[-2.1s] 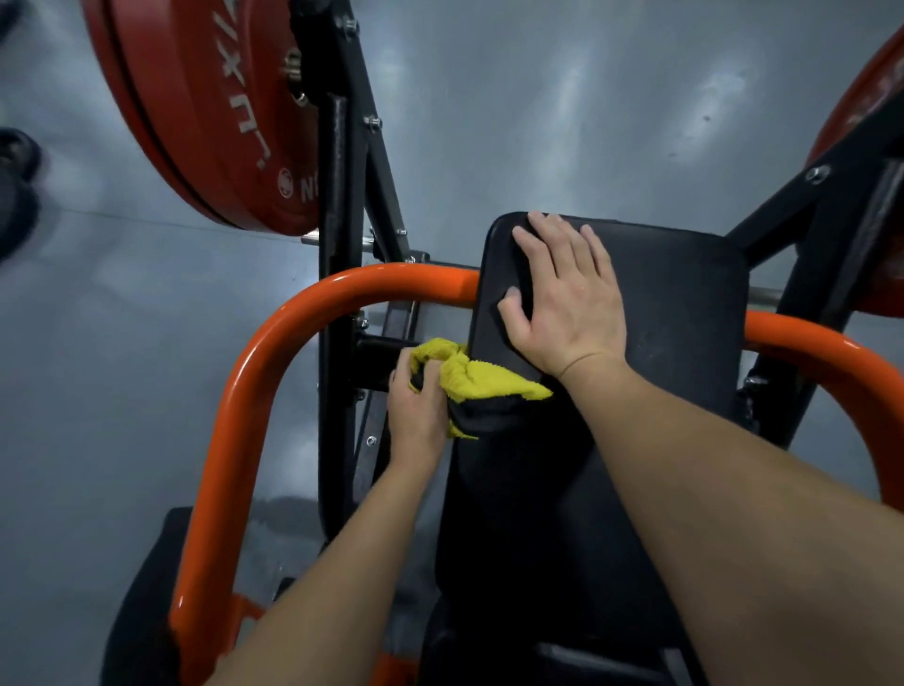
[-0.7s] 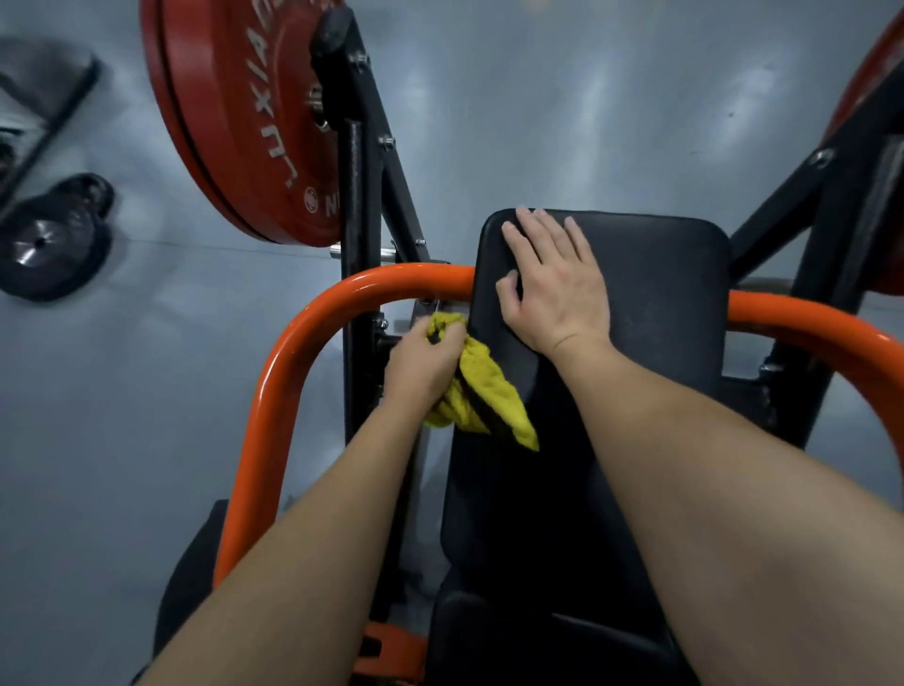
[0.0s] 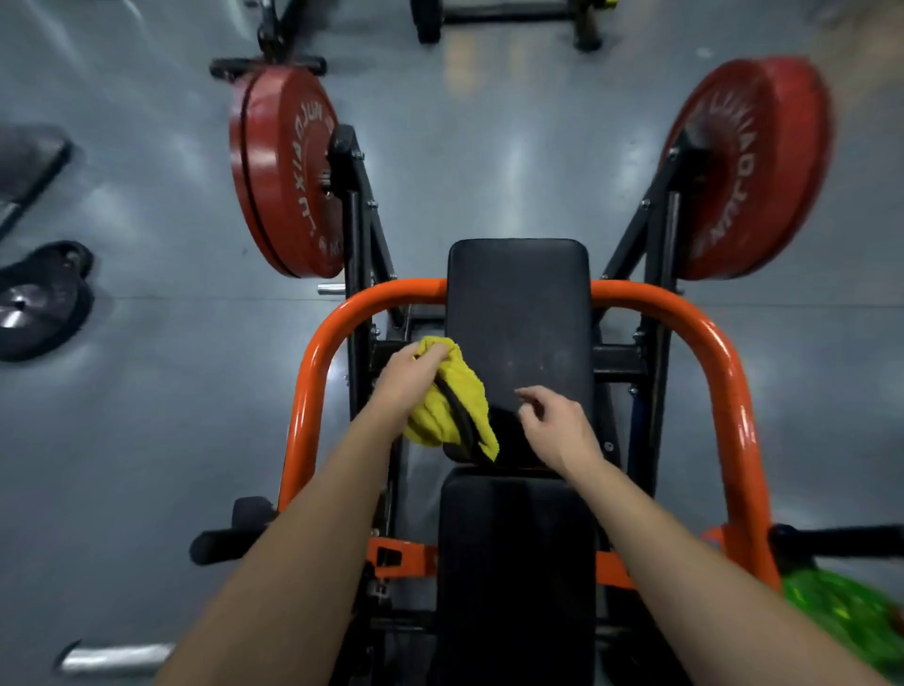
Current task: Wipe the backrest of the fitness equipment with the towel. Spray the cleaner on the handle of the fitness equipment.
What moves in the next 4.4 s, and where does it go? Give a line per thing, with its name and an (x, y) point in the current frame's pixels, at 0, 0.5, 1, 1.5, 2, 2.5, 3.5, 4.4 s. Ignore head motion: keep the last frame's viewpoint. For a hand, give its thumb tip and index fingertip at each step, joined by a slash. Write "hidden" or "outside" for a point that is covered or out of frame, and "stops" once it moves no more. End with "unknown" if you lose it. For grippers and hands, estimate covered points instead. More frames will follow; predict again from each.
yellow and dark gray towel: (452, 403) (653, 572) (810, 662) (828, 637) (817, 681) (773, 658) outside outside
green spray bottle: (840, 615) (840, 615) (840, 615) (846, 602) outside outside outside outside
left hand: (445, 346)/(452, 359) (649, 492)/(665, 502) (805, 577)/(809, 580) (818, 561)/(835, 561) (834, 614)/(831, 607) (797, 588)/(801, 596) (848, 646)/(833, 652) outside
right hand: (526, 407)/(515, 395) (797, 639)/(781, 600) outside (894, 614)/outside outside outside outside outside

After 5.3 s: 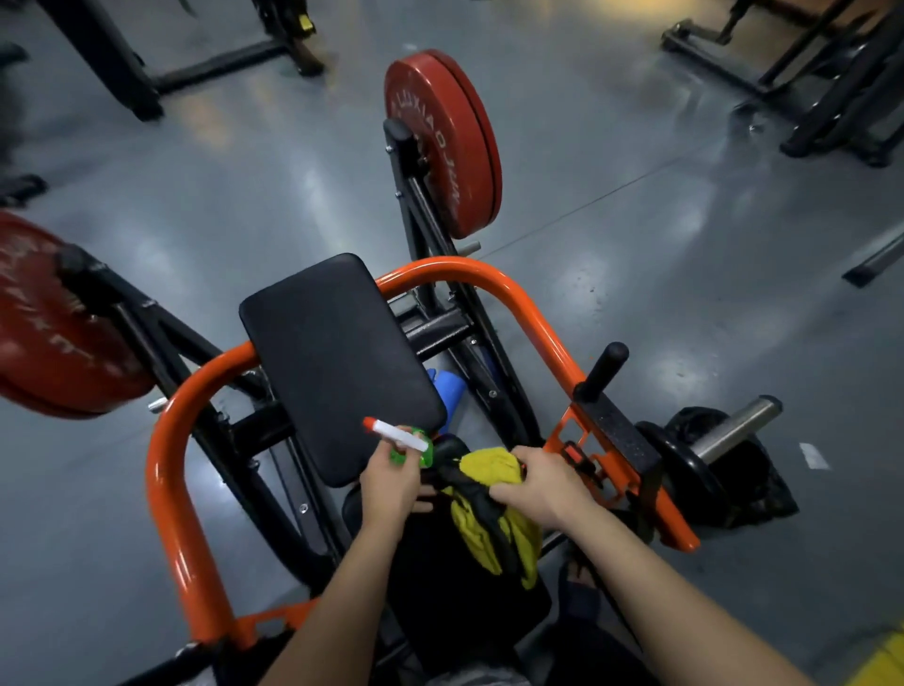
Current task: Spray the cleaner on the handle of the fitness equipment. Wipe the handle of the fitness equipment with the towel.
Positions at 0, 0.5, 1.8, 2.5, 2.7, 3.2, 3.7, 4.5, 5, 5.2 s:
yellow and dark gray towel: (489, 509) (529, 493) (512, 477) (493, 462) (498, 474) (452, 426) (462, 445) (474, 442) (555, 439) (593, 436)
green spray bottle: (410, 446) (400, 441) (373, 456) (436, 440) (469, 464) (445, 475) (389, 431) (386, 434) (388, 444) (388, 444)
left hand: (419, 440)/(416, 430) (406, 420)/(405, 434) (387, 429)/(335, 444) (396, 410)/(396, 399) (481, 487)/(480, 449) (467, 483)/(421, 421) (432, 448)/(360, 412) (415, 428)/(368, 428) (533, 434)/(536, 409) (558, 420)/(571, 407)
right hand: (490, 490)/(507, 484) (526, 478)/(541, 469) (516, 465)/(532, 459) (499, 457)/(510, 453) (501, 457)/(503, 461) (461, 425)/(460, 425) (474, 430)/(475, 428) (487, 428)/(489, 423) (581, 404)/(572, 398) (641, 405)/(629, 396)

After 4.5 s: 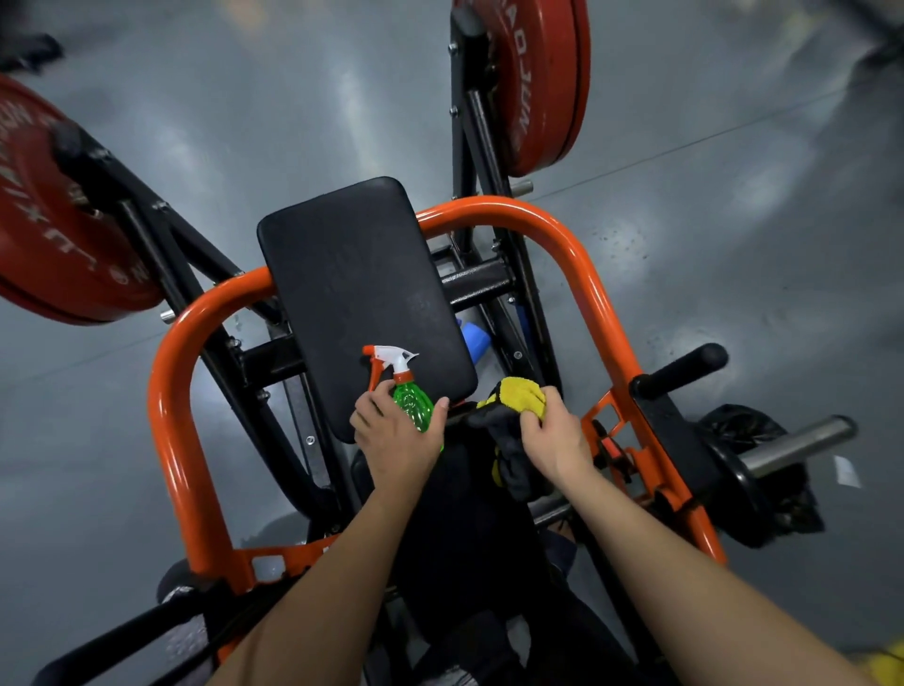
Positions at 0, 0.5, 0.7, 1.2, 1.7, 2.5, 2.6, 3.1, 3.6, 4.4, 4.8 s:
yellow and dark gray towel: (510, 427) (613, 447) (662, 453) (720, 389) (666, 362) (675, 437) (670, 440) (638, 419) (638, 448) (677, 416) (724, 382)
left hand: (445, 401)/(391, 391) (586, 436)/(593, 406) (620, 424)/(639, 413) (609, 303)/(605, 303) (656, 314)/(649, 331) (735, 356)/(720, 348) (718, 349)/(693, 342) (746, 372)/(706, 375) (712, 326)/(687, 334) (733, 328)/(729, 366) (660, 237)/(665, 279)
right hand: (528, 414)/(530, 409) (658, 415)/(646, 405) (734, 429)/(718, 415) (873, 344)/(874, 354) (669, 362)/(674, 333) (635, 390)/(630, 366) (660, 400)/(650, 397) (649, 392)/(653, 381) (622, 403)/(624, 398) (685, 426)/(675, 393) (788, 333)/(785, 322)

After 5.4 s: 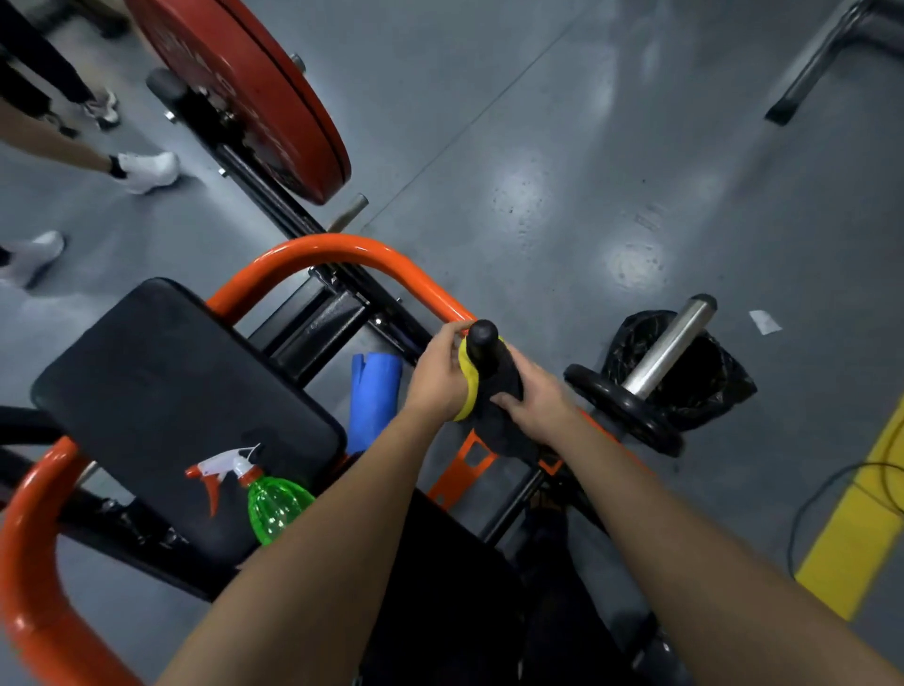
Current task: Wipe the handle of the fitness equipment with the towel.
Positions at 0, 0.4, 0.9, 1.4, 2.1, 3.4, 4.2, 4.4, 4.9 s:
yellow and dark gray towel: (489, 393) (493, 404) (536, 404) (513, 407) (504, 416) (576, 457) (547, 435) (562, 446) (573, 446)
left hand: (464, 364)/(475, 339) (504, 404)/(484, 353) (443, 373)/(445, 366) (515, 454)/(501, 439) (466, 409)/(459, 400) (598, 373)/(559, 389) (594, 371)/(564, 388) (595, 378)/(552, 393) (582, 369)/(555, 390)
right hand: (497, 401)/(501, 339) (517, 393)/(514, 364) (577, 432)/(578, 412) (505, 448)/(533, 363) (472, 408)/(489, 391) (598, 450)/(591, 437) (596, 395)/(565, 407) (601, 416)/(575, 433) (610, 411)/(595, 423)

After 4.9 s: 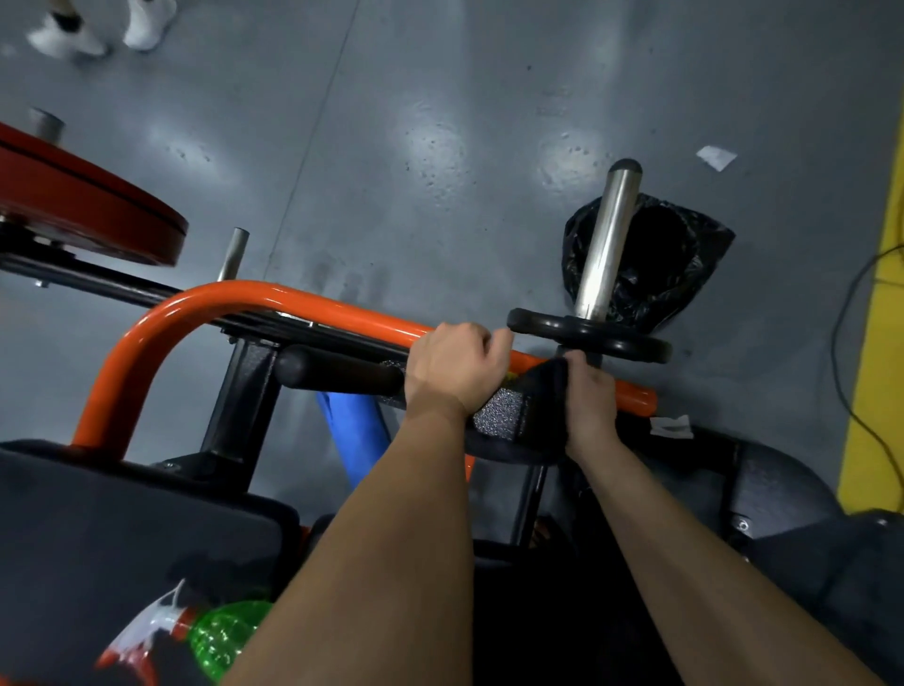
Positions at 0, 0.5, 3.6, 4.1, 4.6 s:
yellow and dark gray towel: (537, 413) (593, 429) hidden hidden (559, 399)
left hand: (498, 324)/(475, 366) (497, 326)/(481, 357) (491, 324)/(478, 357) (491, 324)/(476, 357) (482, 349)/(484, 332)
right hand: (563, 351)/(549, 375) (674, 416)/(659, 400) unknown

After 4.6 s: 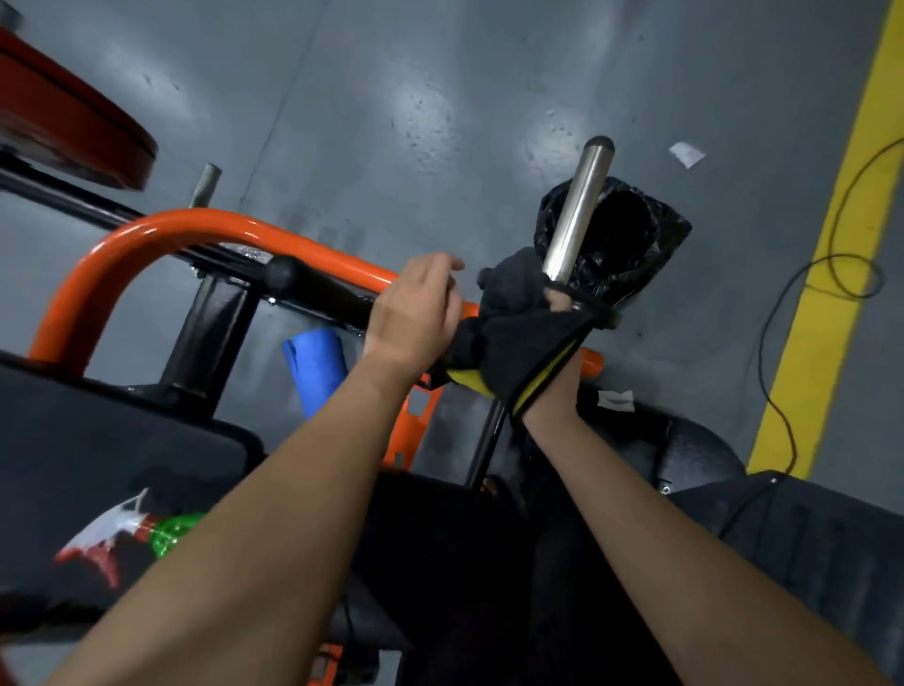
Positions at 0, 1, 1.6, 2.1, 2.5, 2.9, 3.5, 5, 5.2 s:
yellow and dark gray towel: (516, 339) (447, 309) (410, 328) (403, 333) (373, 347) (400, 348) (308, 279) (183, 330) (191, 266)
left hand: (451, 290)/(454, 275) (309, 208)/(328, 248) (306, 239)/(312, 255) (309, 237)/(318, 261) (309, 238)/(315, 264) (318, 239)/(311, 247) (186, 159)/(299, 220) (187, 364)/(198, 357) (178, 340)/(212, 306)
right hand: (475, 315)/(504, 300) (379, 349)/(409, 308) (404, 408)/(417, 302) (407, 366)/(420, 303) (385, 351)/(385, 321) (376, 339)/(362, 298) (290, 326)/(268, 217) (169, 323)/(177, 271) (196, 222)/(224, 187)

